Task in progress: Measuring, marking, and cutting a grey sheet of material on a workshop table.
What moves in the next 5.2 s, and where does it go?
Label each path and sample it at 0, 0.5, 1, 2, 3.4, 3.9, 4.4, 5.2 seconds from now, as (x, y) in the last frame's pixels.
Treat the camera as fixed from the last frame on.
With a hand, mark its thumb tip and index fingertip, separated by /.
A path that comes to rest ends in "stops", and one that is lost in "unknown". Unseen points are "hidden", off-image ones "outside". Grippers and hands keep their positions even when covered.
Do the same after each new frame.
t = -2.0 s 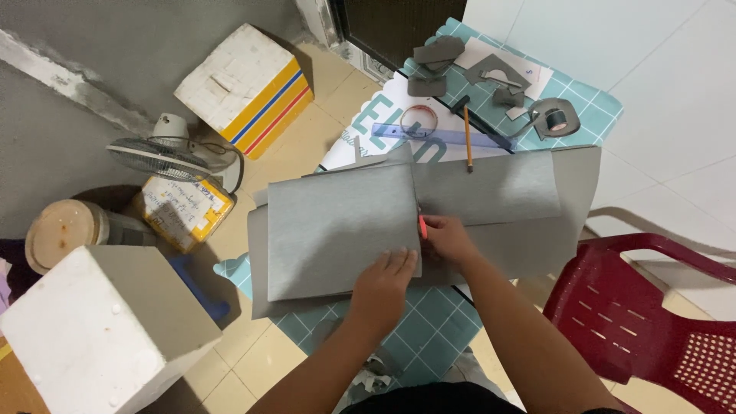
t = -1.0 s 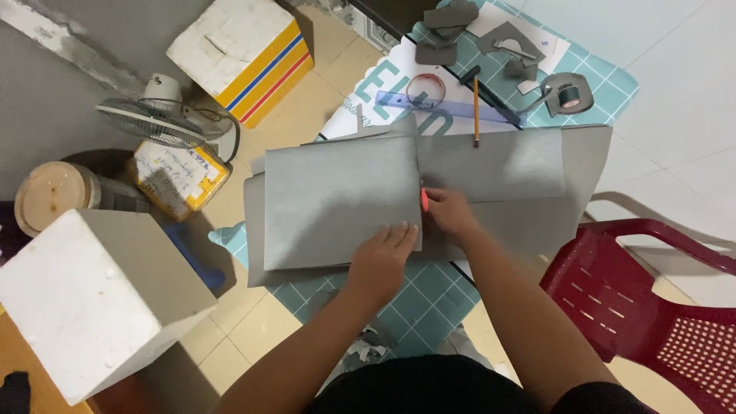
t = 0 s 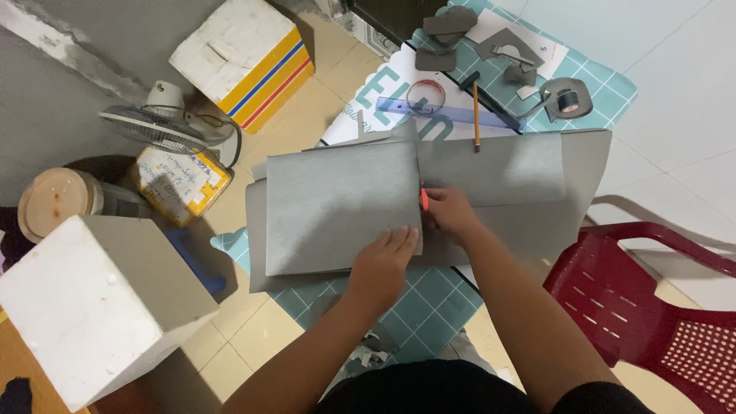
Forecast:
red-handled scissors: (423, 194) (424, 190) (423, 192) (423, 190) (422, 186) (421, 181) stops
right hand: (415, 197)/(419, 197) (418, 191)/(421, 192) (416, 194)/(420, 194) (414, 189)/(420, 191) (414, 187)/(418, 188) (417, 181)/(422, 183) stops

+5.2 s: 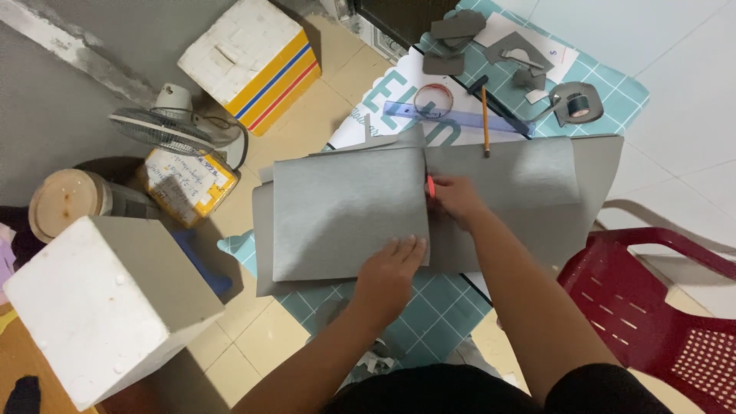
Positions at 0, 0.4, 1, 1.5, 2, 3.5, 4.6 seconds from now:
red-handled scissors: (430, 182) (430, 181) (431, 182) (431, 184) (467, 211) (520, 114) (520, 114)
left hand: (407, 266)/(422, 245) (407, 266)/(423, 244) (407, 269)/(423, 246) (408, 271)/(422, 247) (403, 273)/(419, 253) (401, 269)/(376, 278) (450, 255)/(409, 205)
right hand: (424, 183)/(428, 185) (424, 182)/(427, 183) (423, 183)/(425, 185) (423, 187)/(425, 187) (460, 213)/(461, 219) (530, 167)/(530, 142) (496, 229)/(494, 202)

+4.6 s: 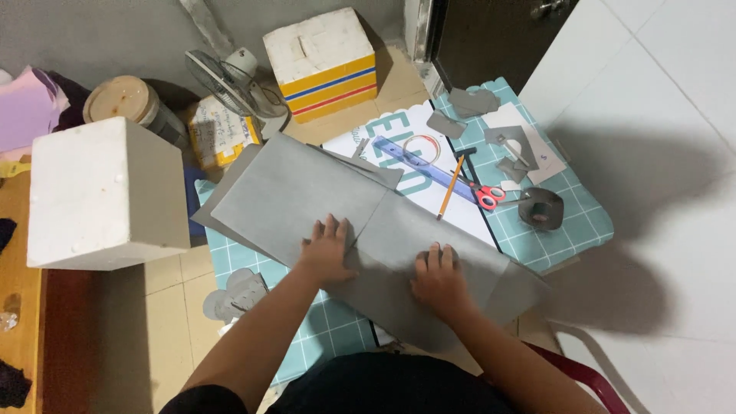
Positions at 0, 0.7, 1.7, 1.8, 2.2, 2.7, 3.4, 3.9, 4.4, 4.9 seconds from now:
left hand: (356, 278)/(346, 220) (327, 245)/(342, 227) (337, 253)/(348, 222) (336, 246)/(344, 220) (310, 265)/(311, 267) (289, 222)/(294, 202) (281, 142)/(288, 118) (279, 177)/(283, 155) (379, 281)/(383, 251) (341, 213)/(347, 219)
right hand: (413, 280)/(420, 254) (418, 269)/(423, 264) (413, 249)/(425, 238) (417, 229)/(430, 216) (384, 271)/(394, 239) (377, 240)/(402, 192) (394, 254)/(394, 214) (435, 164)/(436, 153) (436, 172)/(436, 148) (413, 261)/(419, 257)

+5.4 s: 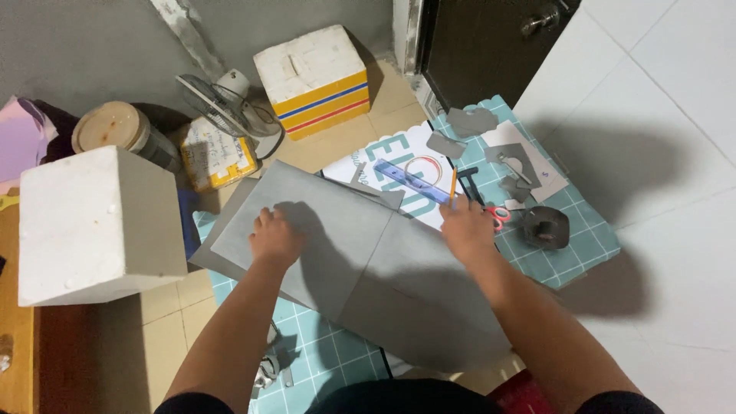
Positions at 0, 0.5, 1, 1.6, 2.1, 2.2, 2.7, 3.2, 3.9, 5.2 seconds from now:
large folded grey sheet: (374, 251) (374, 255) (368, 256) (364, 264) (368, 260) (368, 261) (365, 264) (362, 268) stops
left hand: (300, 233)/(277, 212) (248, 250)/(222, 234) (226, 232)/(224, 227) (249, 245)/(232, 219) (374, 251)/(353, 246) (372, 250)/(352, 247) (368, 261)/(359, 266) (361, 279)/(352, 285) (267, 232)/(214, 226) (235, 256)/(200, 223)
right hand: (446, 226)/(446, 212) (429, 247)/(438, 231) (423, 247)/(431, 233) (405, 298)/(407, 262) (490, 270)/(521, 275) (494, 267)/(497, 281) (495, 278)/(507, 291) (491, 292)/(508, 311) (492, 293)/(511, 312) (482, 290)/(499, 310)

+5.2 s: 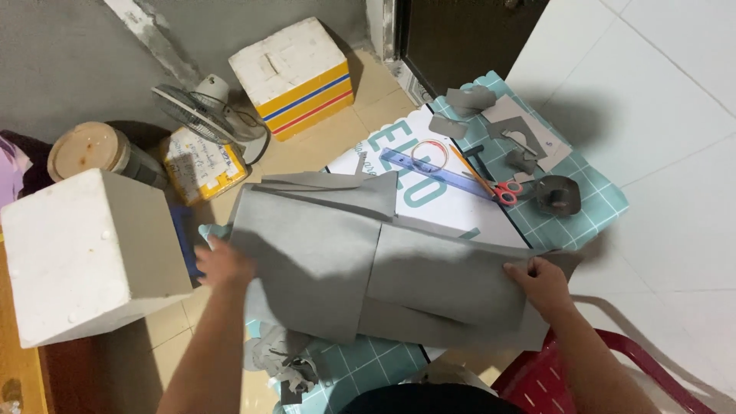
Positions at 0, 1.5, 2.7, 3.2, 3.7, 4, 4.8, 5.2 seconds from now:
large folded grey sheet: (377, 260) (388, 254) (383, 257) (380, 258) (381, 258) (389, 267) stops
blue plastic ruler: (438, 174) (438, 174) (438, 174) (438, 174) (438, 174) (440, 177) (459, 252) (460, 251)
left hand: (249, 265)/(208, 237) (402, 280)/(392, 224) (438, 300)/(419, 258) (428, 301)/(436, 251) (460, 290)/(434, 244) (459, 289)/(438, 241) (463, 288)/(424, 253) (471, 262)/(424, 248)
right hand: (506, 265)/(524, 282) (537, 253)/(521, 217) (480, 310)/(486, 238) (483, 315)/(484, 237) (470, 222)/(474, 207) (471, 201)/(466, 185) (483, 260)/(459, 248) (482, 256)/(462, 249)

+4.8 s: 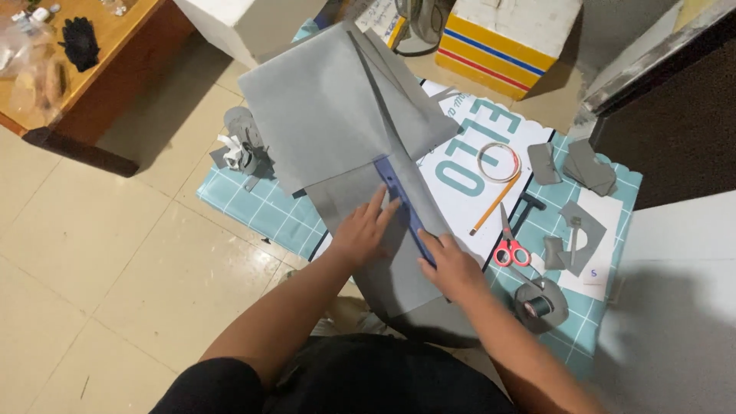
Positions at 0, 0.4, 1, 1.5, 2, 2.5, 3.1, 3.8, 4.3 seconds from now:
large folded grey sheet: (361, 179) (364, 178) (370, 179) (372, 180) (372, 180) (374, 169) (372, 161) (365, 151) (402, 146)
blue plastic ruler: (415, 228) (417, 226) (426, 231) (425, 230) (435, 228) (427, 218) (419, 217) (423, 192) (423, 192)
left hand: (387, 255)/(396, 200) (414, 248)/(402, 200) (388, 218)/(363, 178) (344, 205)/(337, 195) (332, 186)/(309, 205) (333, 153)/(325, 164) (378, 183)/(351, 155) (405, 211)/(400, 171) (417, 212)/(427, 170)
right hand: (424, 259)/(422, 233) (426, 255)/(423, 236) (434, 257)/(433, 237) (429, 231)/(442, 234) (436, 229)/(437, 213) (429, 223)/(432, 202) (422, 220)/(422, 200) (384, 111)/(396, 130) (436, 127)/(445, 125)

